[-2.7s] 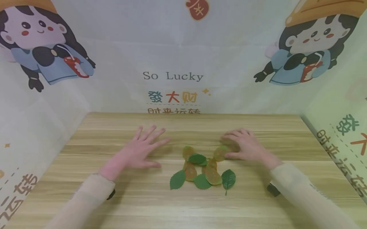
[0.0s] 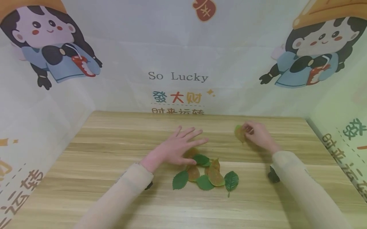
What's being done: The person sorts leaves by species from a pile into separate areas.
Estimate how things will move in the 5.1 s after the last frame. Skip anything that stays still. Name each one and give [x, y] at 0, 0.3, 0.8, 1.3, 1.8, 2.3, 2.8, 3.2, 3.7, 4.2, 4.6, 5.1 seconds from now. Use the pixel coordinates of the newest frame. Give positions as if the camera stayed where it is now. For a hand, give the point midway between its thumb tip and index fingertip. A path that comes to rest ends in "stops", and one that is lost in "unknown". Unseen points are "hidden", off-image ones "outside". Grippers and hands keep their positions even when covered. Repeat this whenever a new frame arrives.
orange-yellow leaf: [216, 177] [216, 177] [216, 177] [216, 177] [216, 177] [216, 180] [214, 177] [212, 168] [208, 153] [202, 140] [212, 127] [225, 122]

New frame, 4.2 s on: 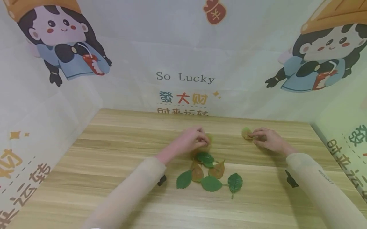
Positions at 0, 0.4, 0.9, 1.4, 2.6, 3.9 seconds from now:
orange-yellow leaf: [206, 141] [217, 128] [230, 124] [230, 133] stops
left hand: [202, 142] [212, 128] [222, 126] [218, 135] [216, 137] [215, 137]
right hand: [242, 137] [242, 137] [242, 137] [243, 137] [242, 137] [236, 130]

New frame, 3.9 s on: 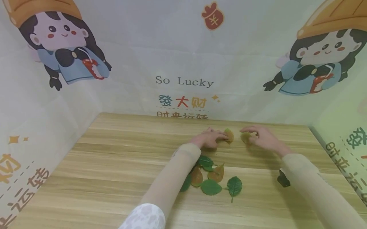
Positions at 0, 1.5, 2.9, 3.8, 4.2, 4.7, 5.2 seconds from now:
orange-brown leaf: [216, 174] [216, 174] [222, 170] [217, 148] [215, 134] [205, 132] [208, 135]
left hand: [214, 140] [217, 143] [220, 158] [209, 140] [202, 132] [200, 130] [201, 136]
right hand: [236, 134] [226, 140] stops

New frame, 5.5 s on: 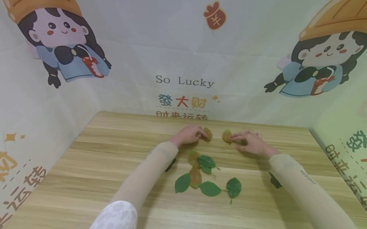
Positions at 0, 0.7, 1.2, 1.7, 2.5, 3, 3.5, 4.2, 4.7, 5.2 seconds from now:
orange-yellow leaf: [194, 158] [194, 158] [194, 158] [194, 158] [194, 158] [194, 158] [194, 158] [194, 158] [193, 155] [189, 143]
left hand: [197, 136] [194, 136] [194, 138] [197, 139] [198, 139] [198, 139] [196, 140] [185, 155] [184, 148] [182, 136]
right hand: [225, 141] [225, 141] [225, 141] [225, 140] [209, 136] [205, 140] stops

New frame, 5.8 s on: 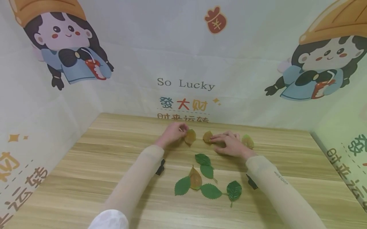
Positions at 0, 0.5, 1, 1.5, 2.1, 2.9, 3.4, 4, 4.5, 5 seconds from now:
orange leaf with green edge: [196, 180] [196, 180] [196, 180] [196, 180] [196, 180] [196, 180] [196, 180] [195, 181] [189, 164] [180, 143]
left hand: [183, 131] [183, 133] [184, 135] [184, 136] [185, 136] [183, 136] [187, 152] [192, 168] [183, 156] [173, 140]
right hand: [206, 143] [206, 143] [206, 143] [203, 141] [191, 141] stops

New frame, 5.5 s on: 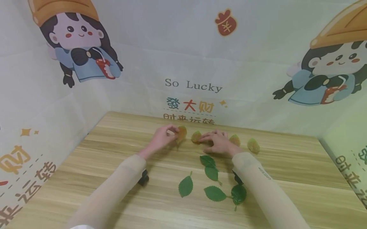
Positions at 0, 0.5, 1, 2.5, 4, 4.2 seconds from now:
right hand: [195, 143] [195, 144] [195, 144] [195, 143] [202, 156] [202, 157]

